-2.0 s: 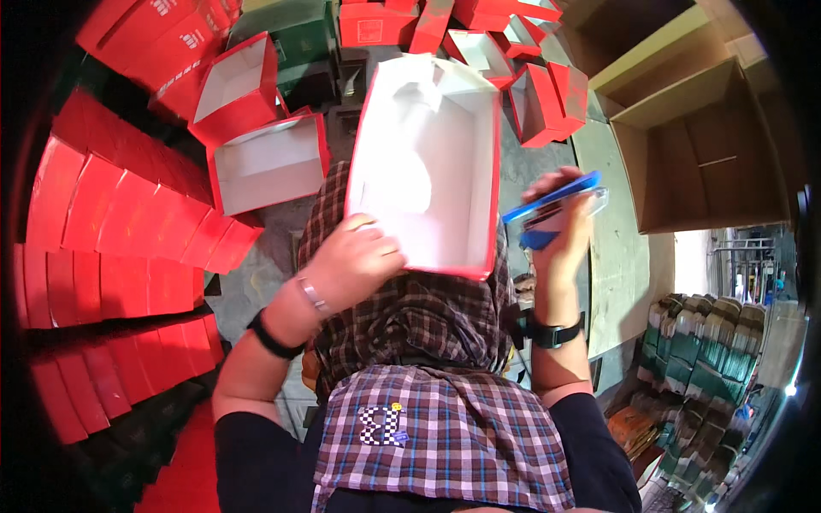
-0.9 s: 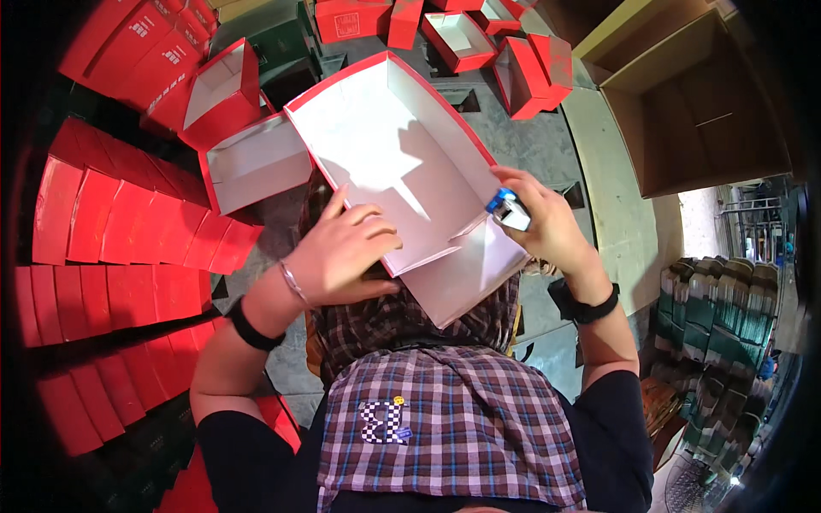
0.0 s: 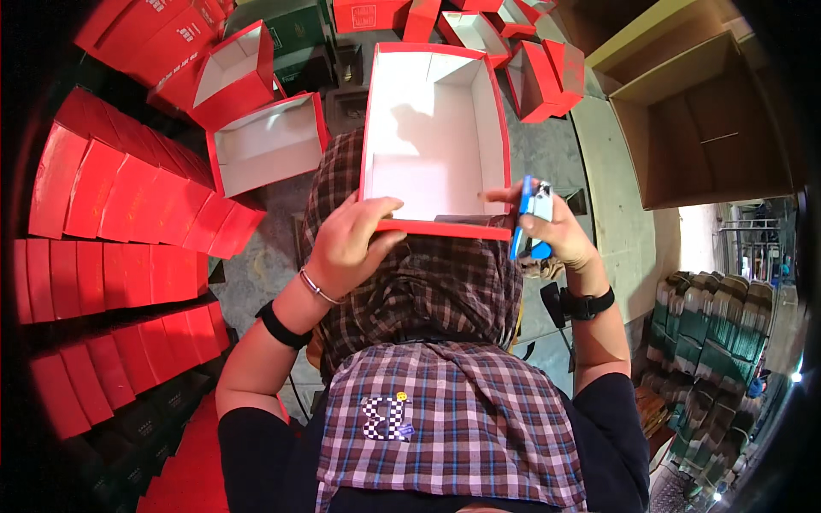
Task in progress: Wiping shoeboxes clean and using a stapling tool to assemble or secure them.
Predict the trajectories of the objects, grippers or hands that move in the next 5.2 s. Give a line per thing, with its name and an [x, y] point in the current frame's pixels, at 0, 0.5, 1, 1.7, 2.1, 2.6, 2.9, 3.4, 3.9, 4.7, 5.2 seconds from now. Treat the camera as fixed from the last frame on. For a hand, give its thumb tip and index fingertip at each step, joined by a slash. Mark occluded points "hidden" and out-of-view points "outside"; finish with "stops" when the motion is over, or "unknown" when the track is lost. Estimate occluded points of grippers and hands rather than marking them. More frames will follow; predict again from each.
blue stapler: [531, 221] [526, 227] [510, 197] [505, 167] [489, 138] [489, 176] [480, 179] [460, 163] [535, 181] [496, 174] [492, 179]
red shoebox with white interior: [435, 141] [440, 123] [435, 114] [430, 109] [424, 105] [427, 105] [429, 104] [420, 99] [401, 88] hidden hidden
left hand: [399, 242]/[401, 212] [413, 214]/[416, 195] [443, 202]/[436, 197] [450, 195]/[447, 193] [452, 193]/[448, 189] [432, 207]/[428, 198] [434, 213]/[431, 151] [442, 204]/[437, 162] [396, 185]/[400, 176] unknown
right hand: [519, 226]/[503, 200] [519, 223]/[513, 203] [532, 168]/[515, 153] [492, 157]/[501, 140] [467, 129]/[475, 133] [480, 167]/[481, 154] [470, 176]/[473, 159] [439, 158]/[450, 159] [581, 179]/[548, 148] [510, 148]/[499, 153] [506, 146]/[494, 153]

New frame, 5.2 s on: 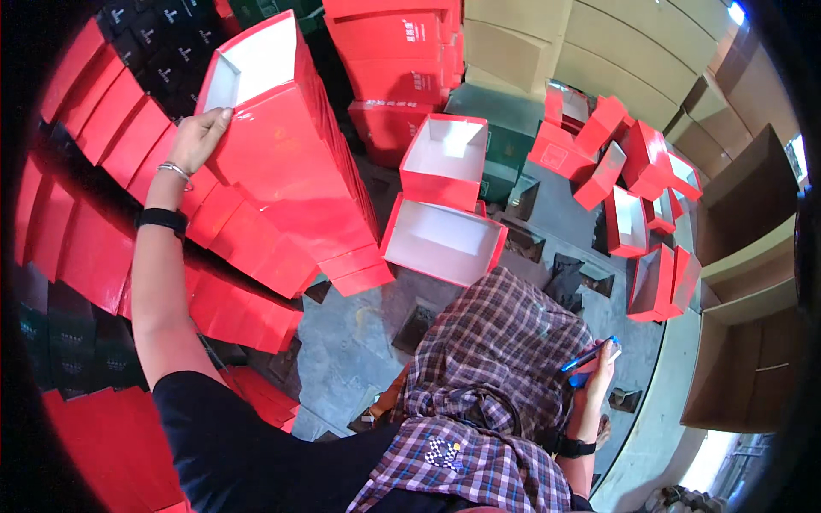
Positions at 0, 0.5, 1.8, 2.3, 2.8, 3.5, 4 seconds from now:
blue stapler: [589, 362] [547, 363] [528, 400] stops
red shoebox with white interior: [444, 159] [444, 159] [492, 210] [521, 221] [548, 299] [548, 310] [554, 305]
black cloth: [564, 282] [564, 282] [569, 291] [626, 452] [693, 383] [666, 322] [532, 315]
left hand: [228, 111]/[220, 127] [436, 187]/[446, 152] [487, 297]/[471, 287] [492, 287]/[498, 279] [503, 374]/[519, 367] [483, 338]/[487, 303] [498, 339]/[505, 298]
right hand: [612, 343]/[600, 343] [537, 367]/[542, 365] [565, 325]/[566, 324] [656, 451]/[656, 451] [690, 411]/[691, 409] [731, 304]/[727, 283] [517, 343]/[515, 319]

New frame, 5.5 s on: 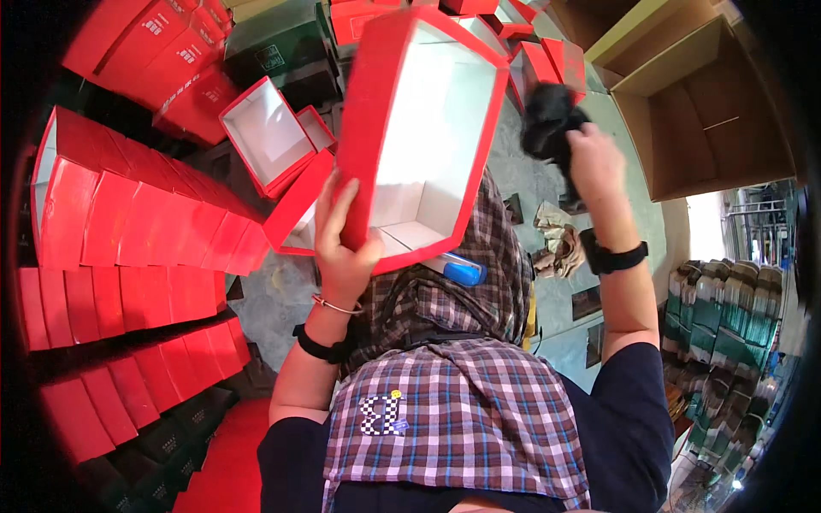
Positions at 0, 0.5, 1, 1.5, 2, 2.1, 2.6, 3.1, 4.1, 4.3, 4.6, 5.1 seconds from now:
blue stapler: [455, 268] [455, 268] [446, 266] [477, 259] [460, 192] [454, 198] [436, 188] [505, 179] [475, 200] [475, 205] [491, 211] [482, 209]
red shoebox with white interior: [421, 141] [324, 122] [381, 150] [374, 139] [378, 139] [380, 139] [379, 139] [323, 104] hidden [44, 202] stops
red shoebox with white interior: [298, 212] [298, 212] [298, 212] [298, 212] [298, 212] [298, 212] [298, 212] [298, 212] [298, 212] [298, 212] [298, 212] [272, 210]
black cloth: [552, 126] [445, 208] [442, 202] stops
left hand: [364, 232]/[353, 181] [278, 224]/[272, 190] [390, 257]/[382, 239] [385, 238]/[379, 234] [408, 231]/[404, 226] [409, 230]/[405, 226] [420, 235]/[415, 236] [311, 226]/[313, 214] unknown
right hand: [565, 149]/[563, 145] [470, 238]/[464, 213] [449, 283]/[454, 260] [486, 268]/[471, 231] [448, 191]/[453, 164] [438, 203]/[446, 169] [412, 192]/[425, 189] [546, 154]/[511, 147] [485, 165]/[469, 175] [486, 165]/[468, 176] [503, 172]/[480, 183] [494, 171]/[472, 182]

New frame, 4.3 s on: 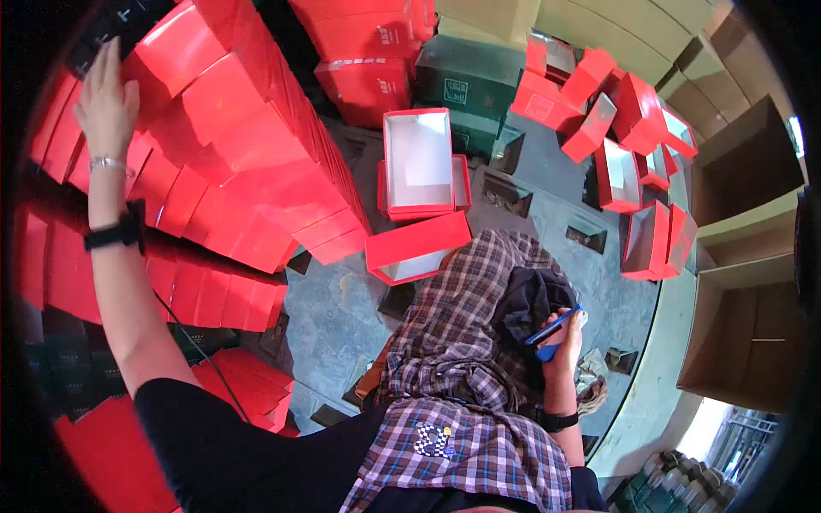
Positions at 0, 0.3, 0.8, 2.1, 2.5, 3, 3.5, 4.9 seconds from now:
blue stapler: [553, 333] [561, 343] [557, 340] [591, 365] [557, 344] [552, 335] [571, 347] [544, 323]
red shoebox with white interior: [417, 249] [417, 249] [400, 230] [508, 277] [520, 268] [518, 266] [514, 267] [500, 241]
left hand: [118, 84]/[115, 47] [403, 243]/[402, 208] [363, 225]/[372, 208] [469, 357]/[478, 351] [505, 339]/[505, 336] [504, 345]/[504, 345] [480, 343]/[484, 341] [497, 327]/[495, 323]
right hand: [580, 311]/[562, 309] [588, 323]/[567, 320] [583, 321]/[563, 317] [607, 356]/[606, 338] [553, 340]/[570, 319] [541, 328]/[548, 320] [597, 340]/[584, 320] [535, 321]/[546, 301]

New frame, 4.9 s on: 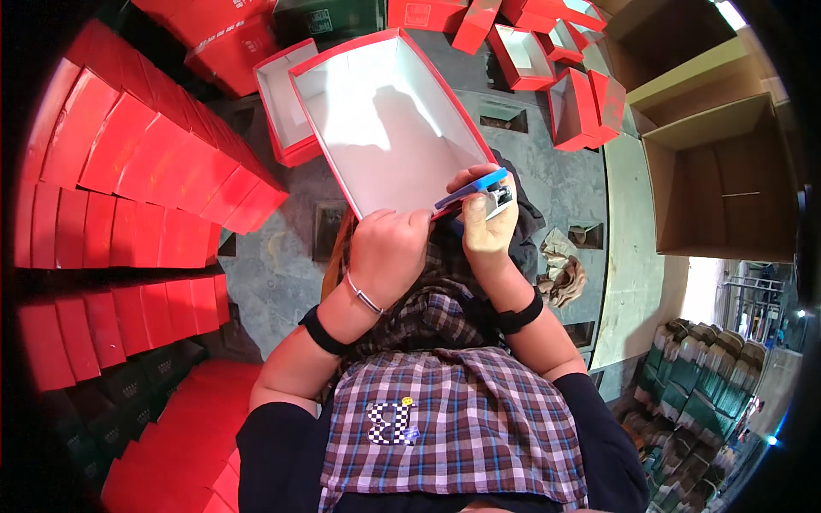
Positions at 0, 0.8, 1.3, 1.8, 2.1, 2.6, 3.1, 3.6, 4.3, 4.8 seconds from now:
blue stapler: [478, 196] [476, 174] [527, 185] [518, 187] [526, 178] [518, 182] [506, 193] [517, 206] [546, 173] [563, 224]
red shoebox with white interior: [285, 100] [285, 100] [285, 100] [285, 100] [285, 100] [285, 100] [285, 100] [295, 111] [407, 82] [436, 120]
left hand: [425, 228]/[422, 223] [450, 226]/[435, 182] [161, 122]/[164, 95] unknown
right hand: [466, 196]/[473, 172] [455, 170]/[460, 174] [566, 163]/[541, 156] [547, 158]/[531, 160] [550, 148]/[536, 150] [540, 147]/[524, 153] [525, 160]/[506, 168] [540, 177]/[516, 184] [536, 163]/[540, 139] [601, 206]/[575, 188]

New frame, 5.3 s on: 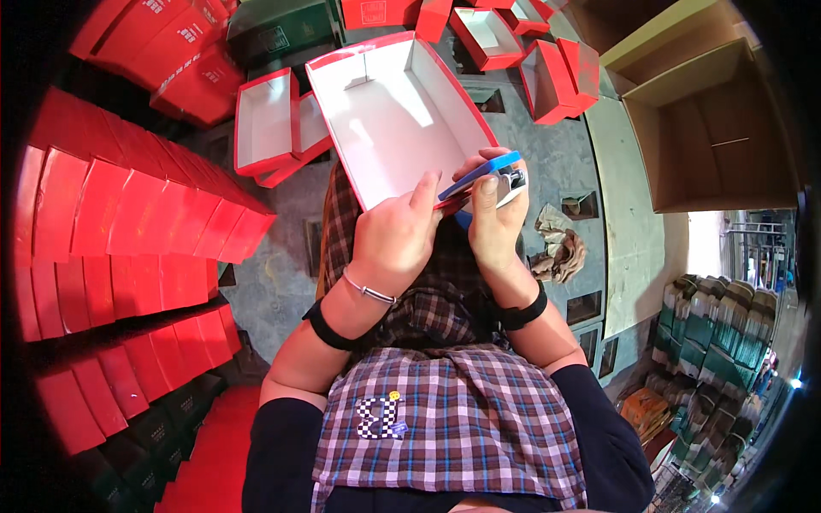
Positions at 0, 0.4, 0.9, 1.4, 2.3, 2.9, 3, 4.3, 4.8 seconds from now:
blue stapler: [488, 183] [482, 185] [467, 170] [568, 170] [470, 193] [452, 180] [458, 180] [463, 191] [459, 195]
red shoebox with white interior: [400, 124] [403, 125] [398, 122] [383, 182] [367, 138] [357, 140] [357, 139] hidden hidden
left hand: [435, 214]/[437, 175] [447, 227]/[449, 167] [445, 222]/[436, 169] [275, 192]/[277, 165] [416, 233]/[416, 212] [422, 233]/[420, 201] [422, 233]/[421, 207] unknown
right hand: [485, 176]/[483, 151] [464, 181]/[475, 165] [448, 169]/[457, 169] [602, 146]/[572, 145] [466, 193]/[462, 170] [433, 176]/[439, 174] [438, 173]/[442, 171] [462, 169]/[458, 176] [456, 172]/[452, 184]

